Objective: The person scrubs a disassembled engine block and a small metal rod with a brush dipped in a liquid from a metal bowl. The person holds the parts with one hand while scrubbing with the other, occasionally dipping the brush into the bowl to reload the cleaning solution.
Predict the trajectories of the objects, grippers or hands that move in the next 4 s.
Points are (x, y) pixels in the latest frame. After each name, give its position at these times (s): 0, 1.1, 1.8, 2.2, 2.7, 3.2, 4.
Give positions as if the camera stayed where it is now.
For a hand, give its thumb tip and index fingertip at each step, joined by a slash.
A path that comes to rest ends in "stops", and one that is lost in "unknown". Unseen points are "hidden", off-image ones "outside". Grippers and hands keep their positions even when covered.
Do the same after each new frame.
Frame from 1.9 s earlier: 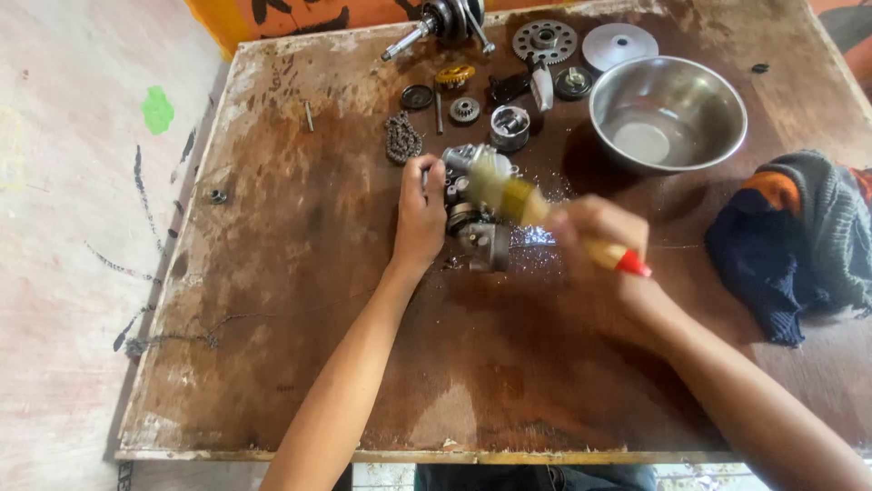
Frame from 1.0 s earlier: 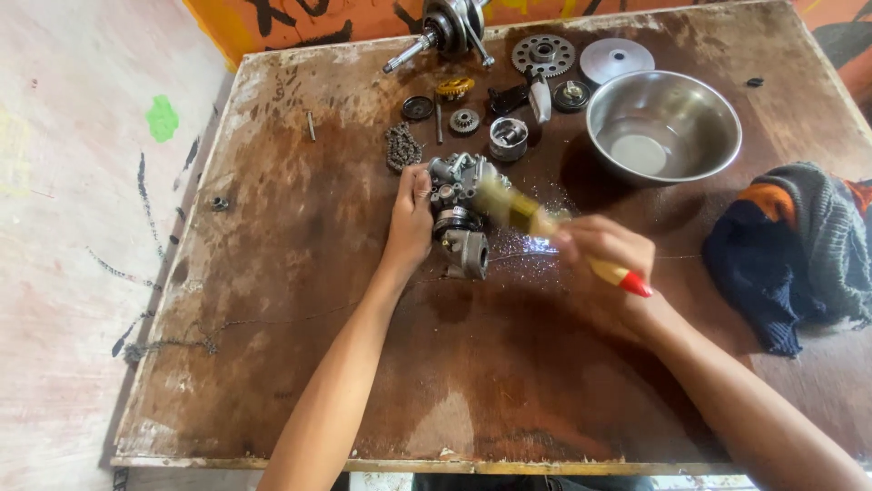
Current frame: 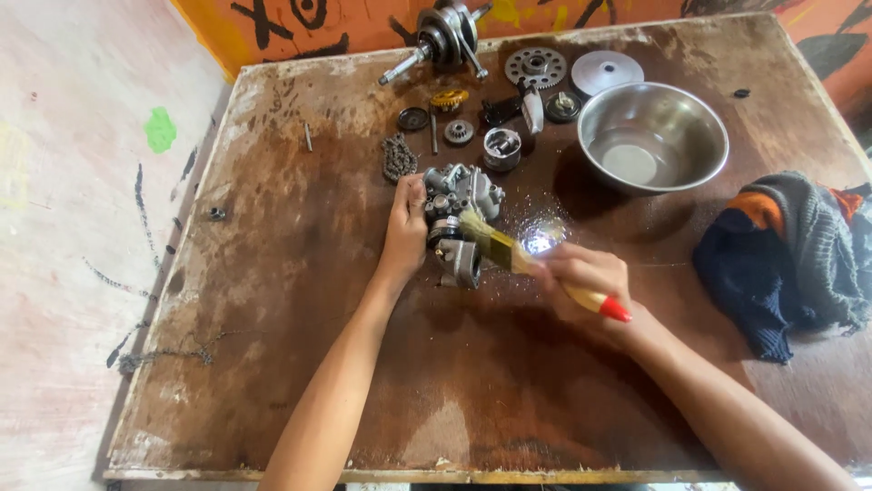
wooden paintbrush with red tip: (540, 269) (540, 244) (535, 246) (560, 227) (550, 238) (538, 252) (507, 225)
right hand: (548, 255)/(557, 265) (538, 240)/(540, 248) (542, 242)/(544, 248) (555, 228)/(562, 242) (545, 236)/(557, 250) (539, 243)/(543, 251) (499, 224)/(510, 233)

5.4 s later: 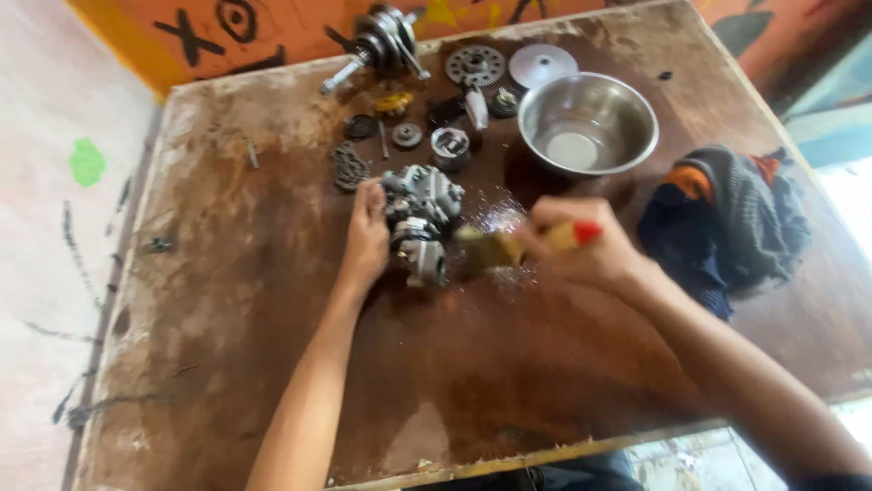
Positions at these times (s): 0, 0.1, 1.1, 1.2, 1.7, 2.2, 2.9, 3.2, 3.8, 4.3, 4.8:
wooden paintbrush with red tip: (525, 244) (561, 194) (474, 230) (475, 200) (469, 212) (437, 223) (456, 222) (482, 219) (520, 195) (510, 200) (511, 197)
metal engine block (carburetor body): (420, 220) (418, 216) (423, 227) (424, 221) (428, 223) (432, 220) (436, 212) (434, 216) (429, 206) stops
left hand: (377, 188)/(390, 182) (377, 188)/(388, 181) (379, 191)/(386, 189) (382, 185)/(388, 185) (384, 188)/(389, 186) (401, 224)/(391, 191) (403, 219)/(419, 191) (441, 255)/(406, 188) (441, 214)/(411, 181) (444, 229)/(405, 163) (433, 242)/(406, 170)
right hand: (522, 216)/(540, 230) (558, 173)/(574, 192) (473, 215)/(478, 218) (468, 207)/(479, 216) (465, 214)/(476, 222) (426, 222)/(438, 223) (443, 214)/(457, 224) (479, 200)/(491, 214) (520, 178)/(527, 195) (503, 181)/(511, 199) (508, 176)/(514, 198)

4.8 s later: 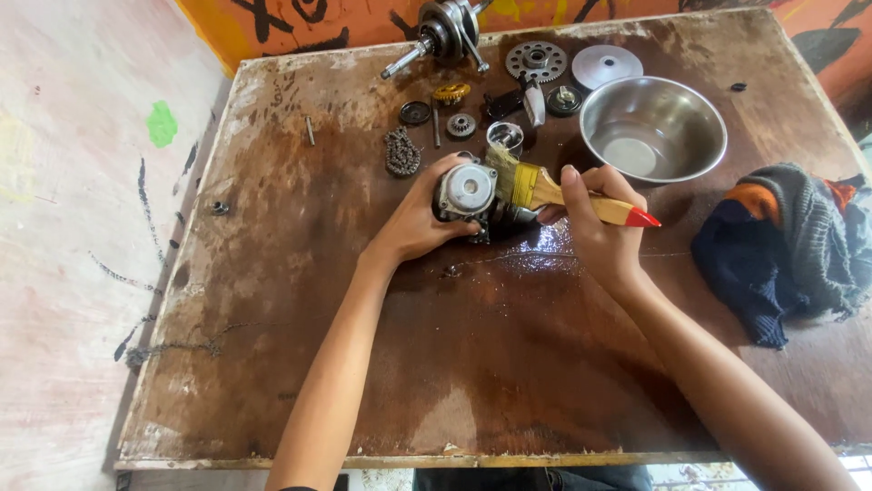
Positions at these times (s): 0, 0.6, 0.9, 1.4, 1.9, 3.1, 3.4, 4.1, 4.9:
wooden paintbrush with red tip: (567, 196) (566, 197) (553, 199) (575, 206) (526, 221) (655, 144) (506, 226) (535, 224) (566, 230)
left hand: (478, 233)/(461, 159) (494, 208)/(464, 163) (476, 182)/(449, 148) (458, 183)/(431, 126) (447, 180)/(439, 133) (427, 171)/(422, 153) (421, 169)/(430, 146) (429, 176)/(436, 149) (424, 167)/(417, 153)
right hand: (567, 174)/(569, 198) (565, 178)/(562, 197) (555, 183)/(553, 200) (575, 195)/(574, 212) (513, 219)/(521, 230) (659, 121)/(660, 143) (503, 209)/(514, 218) (533, 205)/(542, 214) (558, 216)/(563, 231)

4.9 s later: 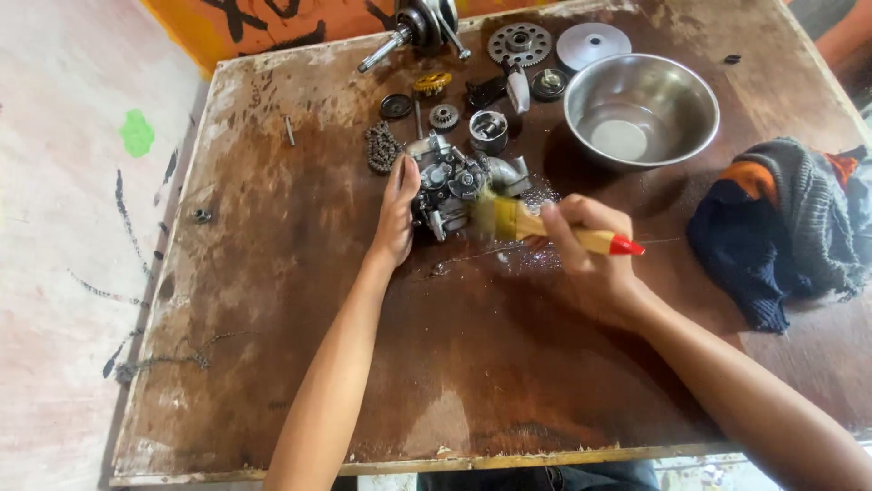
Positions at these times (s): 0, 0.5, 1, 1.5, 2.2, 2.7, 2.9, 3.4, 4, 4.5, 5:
wooden paintbrush with red tip: (552, 229) (555, 210) (549, 229) (545, 242) (533, 248) (532, 246) (549, 213) (544, 215) (514, 252) (485, 240) (655, 105)
left hand: (407, 168)/(402, 153) (410, 170)/(406, 153) (409, 168)/(419, 150) (409, 169)/(414, 154) (409, 168)/(422, 149) (402, 163)/(433, 150) stops
right hand: (543, 214)/(549, 230) (553, 191)/(566, 215) (542, 213)/(553, 223) (528, 230)/(533, 236) (538, 222)/(542, 233) (541, 220)/(551, 230) (560, 204)/(565, 213) (552, 205)/(553, 215) (515, 235)/(530, 259) (471, 241)/(481, 251) (675, 62)/(680, 89)

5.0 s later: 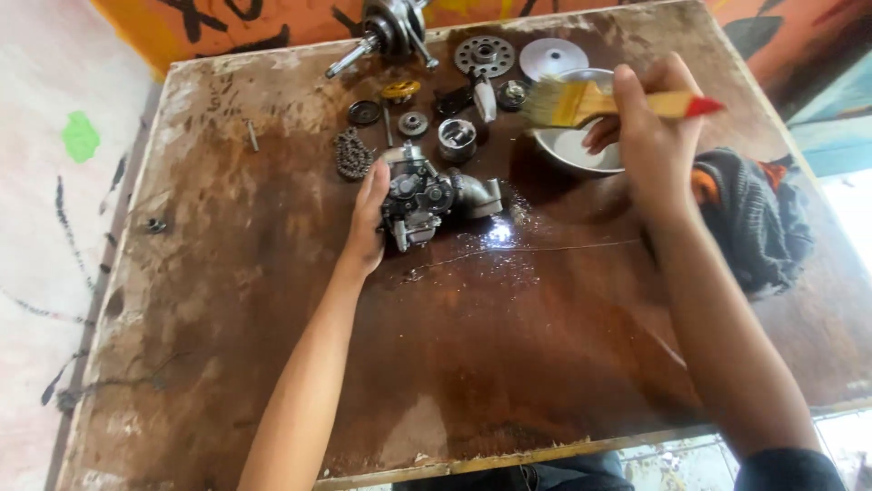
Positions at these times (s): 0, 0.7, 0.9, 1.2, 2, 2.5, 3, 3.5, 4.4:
wooden paintbrush with red tip: (620, 105) (523, 164) (449, 203) (449, 216) (467, 294) (475, 295) (475, 283) (485, 251) (451, 193)
left hand: (376, 164)/(406, 153) (382, 178)/(387, 159) (375, 170)/(404, 151) (380, 175)/(404, 152) (386, 174)/(400, 155) (382, 173)/(407, 155) (391, 189)/(405, 159) (389, 183)/(411, 157) (366, 177)/(410, 155)
right hand: (637, 65)/(642, 91) (525, 137)/(526, 154) (446, 190)/(462, 203) (434, 191)/(452, 208) (458, 272)/(479, 295) (480, 298)/(493, 298) (477, 296)/(479, 291) (474, 253)/(498, 266) (439, 178)/(469, 199)

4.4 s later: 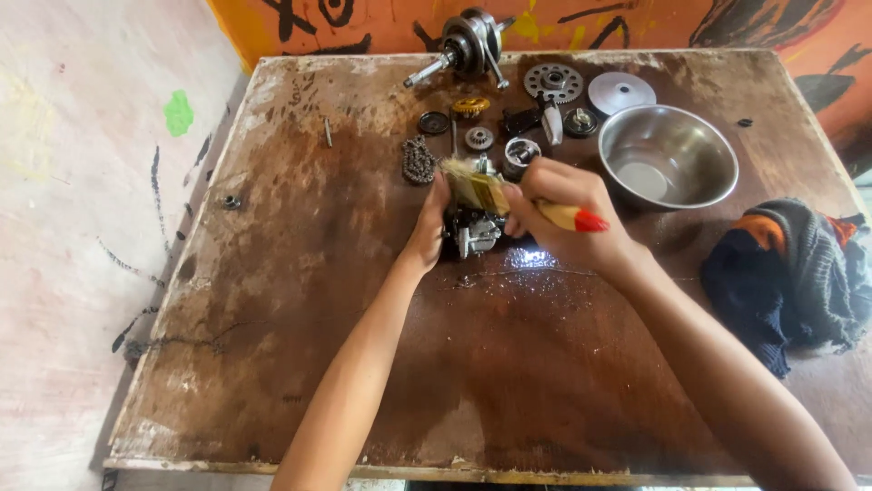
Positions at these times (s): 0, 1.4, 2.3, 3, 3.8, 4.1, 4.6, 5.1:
wooden paintbrush with red tip: (522, 202) (614, 238) (597, 246) (594, 241) (499, 188) (429, 151) (419, 119) (443, 120)
metal engine block (carburetor body): (480, 207) (478, 205) (481, 199) (486, 206) (386, 179) (328, 149) (342, 119) (358, 128)
left hand: (434, 178)/(473, 164) (448, 185)/(439, 166) (455, 182)/(439, 159) (466, 183)/(450, 164) (391, 164)/(346, 152) (344, 134)/(288, 129) (373, 111)/(318, 91) (340, 91)/(326, 75)
right hand: (513, 186)/(538, 211) (611, 212)/(617, 237) (600, 225)/(608, 252) (596, 212)/(601, 233) (486, 163)/(500, 179) (415, 121)/(433, 137) (413, 86)/(427, 107) (433, 88)/(447, 108)

